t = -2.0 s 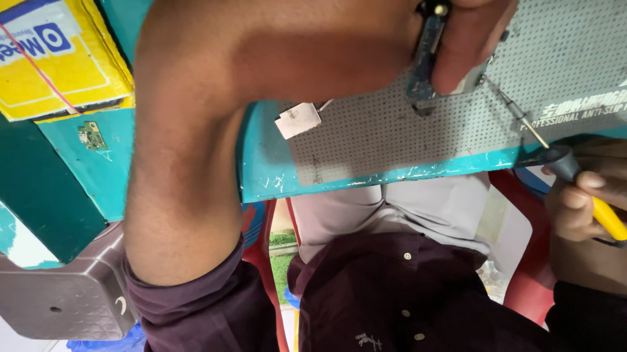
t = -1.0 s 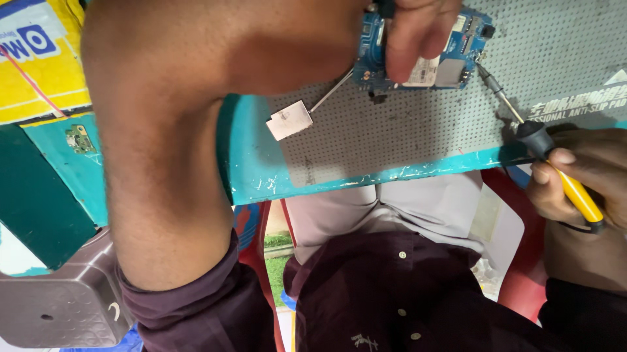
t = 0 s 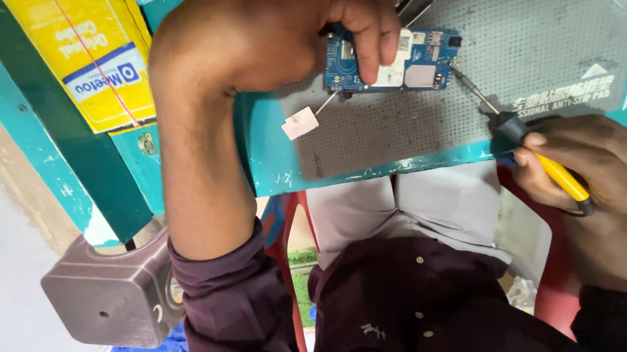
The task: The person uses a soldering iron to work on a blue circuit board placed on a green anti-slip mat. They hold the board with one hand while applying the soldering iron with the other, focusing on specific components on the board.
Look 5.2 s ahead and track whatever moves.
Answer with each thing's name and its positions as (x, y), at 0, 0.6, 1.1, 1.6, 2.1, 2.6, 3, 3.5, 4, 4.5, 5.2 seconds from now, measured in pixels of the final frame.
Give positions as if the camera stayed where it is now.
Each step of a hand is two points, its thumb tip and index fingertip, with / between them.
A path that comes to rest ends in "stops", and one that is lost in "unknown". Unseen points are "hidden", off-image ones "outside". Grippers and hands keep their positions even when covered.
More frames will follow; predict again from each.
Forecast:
blue circuit board: (392, 59) (388, 57) (390, 58) (389, 59) (390, 59) (392, 60) (392, 61) (398, 67) (415, 86) (423, 88) (426, 92)
left hand: (324, 61)/(364, 69) (325, 58)/(362, 67) (327, 56)/(363, 71) (326, 57)/(366, 72) (320, 55)/(362, 71) (322, 59)/(363, 73) (320, 60)/(364, 72) (327, 76)/(372, 84) (377, 112)/(398, 115) (396, 124)/(412, 118) (402, 131)/(419, 126)
right hand: (523, 150)/(541, 140) (507, 150)/(529, 141) (514, 148)/(533, 140) (516, 150)/(536, 139) (515, 152)/(538, 141) (518, 154)/(543, 139) (518, 151)/(543, 141) (532, 152)/(556, 139) (525, 161)/(549, 151) (519, 161)/(536, 153) (520, 155)/(536, 144)

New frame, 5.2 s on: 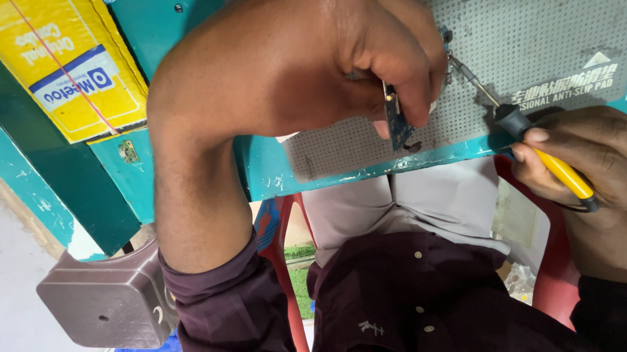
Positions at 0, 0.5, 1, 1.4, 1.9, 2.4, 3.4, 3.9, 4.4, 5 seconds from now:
blue circuit board: (419, 88) (419, 88) (419, 89) (418, 90) (417, 88) (415, 89) (412, 86) (406, 84) stops
left hand: (396, 130)/(413, 125) (390, 130)/(411, 125) (388, 128)/(415, 126) (388, 128)/(408, 130) (380, 129)/(407, 130) (379, 120)/(396, 127) (372, 113)/(396, 120) (355, 96)/(388, 107) (360, 98)/(394, 107) (357, 100)/(393, 108)
right hand: (518, 145)/(534, 134) (517, 148)/(534, 137) (520, 146)/(544, 136) (524, 144)/(546, 135) (522, 143)/(544, 131) (525, 145)/(544, 131) (527, 148)/(549, 135) stops

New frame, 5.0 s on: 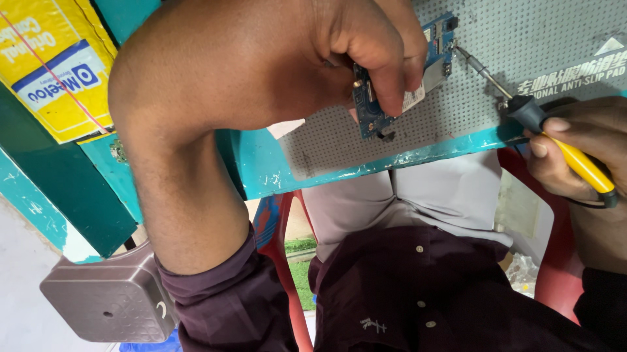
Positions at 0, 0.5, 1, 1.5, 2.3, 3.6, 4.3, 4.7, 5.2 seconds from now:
blue circuit board: (405, 75) (404, 75) (403, 76) (404, 75) (404, 76) (403, 74) (386, 73) (401, 78) (400, 87)
yellow-handled soldering iron: (534, 119) (533, 118) (533, 118) (531, 115) (534, 118) (535, 117) (535, 118) (543, 116) (551, 115)
left hand: (354, 94)/(392, 102) (347, 93)/(391, 98) (351, 94)/(392, 100) (350, 96)/(391, 102) (347, 99)/(391, 104) (344, 96)/(385, 103) (316, 131)/(379, 101) (345, 81)/(420, 40) (391, 74)/(376, 52)
right hand: (534, 139)/(553, 125) (534, 137)/(554, 123) (532, 138)/(552, 124) (532, 135)/(552, 121) (535, 138)/(552, 125) (536, 141)/(555, 125) (536, 136)/(555, 123) (546, 135)/(565, 119) (553, 141)/(576, 124)

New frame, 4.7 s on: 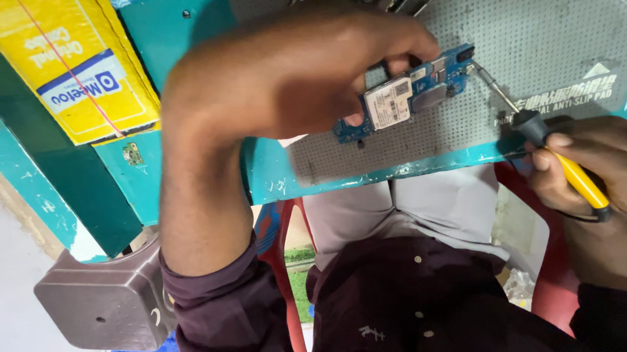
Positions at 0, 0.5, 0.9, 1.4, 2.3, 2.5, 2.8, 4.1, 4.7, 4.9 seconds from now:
yellow-handled soldering iron: (538, 134) (545, 133) (547, 137) (551, 140) (549, 139) stops
left hand: (350, 95)/(422, 60) (393, 89)/(380, 68) (411, 106)/(401, 61) (425, 107)/(414, 50) (425, 101)/(411, 56) (425, 100)/(413, 58) (429, 98)/(416, 60) (427, 90)/(418, 58) (425, 95)/(418, 51) (425, 90)/(419, 53)
right hand: (540, 152)/(558, 138) (547, 158)/(569, 142) (554, 160)/(571, 144) stops

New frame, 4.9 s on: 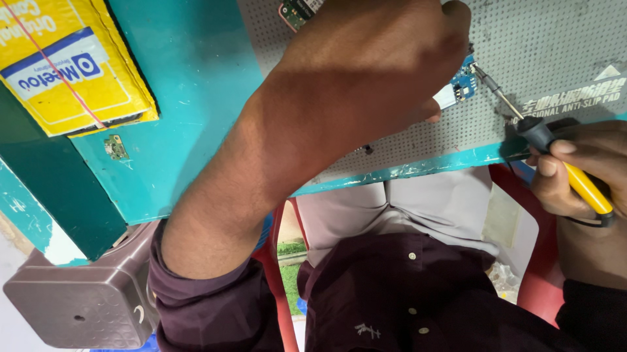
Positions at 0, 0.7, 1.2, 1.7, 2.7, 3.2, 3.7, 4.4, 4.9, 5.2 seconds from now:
left hand: (427, 86)/(425, 46) (429, 90)/(422, 49) (428, 88)/(417, 48) (430, 88)/(422, 49) (428, 91)/(422, 52) (432, 94)/(424, 50) (433, 93)/(427, 53) (431, 94)/(425, 55) (431, 93)/(423, 58) (426, 86)/(420, 59)

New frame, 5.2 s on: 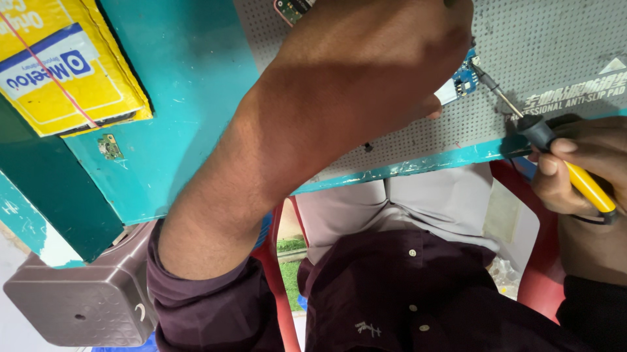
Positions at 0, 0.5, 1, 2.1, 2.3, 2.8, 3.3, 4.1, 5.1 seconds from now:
blue circuit board: (409, 91) (411, 91) (410, 91) (412, 91) (412, 91) (409, 88) (394, 81) (392, 71) (394, 78)
yellow-handled soldering iron: (541, 134) (545, 140) (541, 139) (549, 136) (549, 136) (540, 131) (518, 115) (514, 108) (515, 108)
left hand: (426, 81)/(420, 53) (427, 72)/(425, 50) (431, 72)/(427, 47) (430, 64)/(433, 42) (428, 63)/(427, 45) (430, 91)/(428, 49) (414, 87)/(399, 27) (413, 84)/(396, 20) (415, 86)/(401, 18)
right hand: (545, 156)/(559, 143) (557, 158)/(565, 145) (553, 158)/(566, 144) (559, 156)/(573, 139) (562, 159)/(575, 139) (553, 149)/(565, 139) (516, 127)/(538, 118) (511, 112)/(533, 105) (513, 117)/(532, 111)

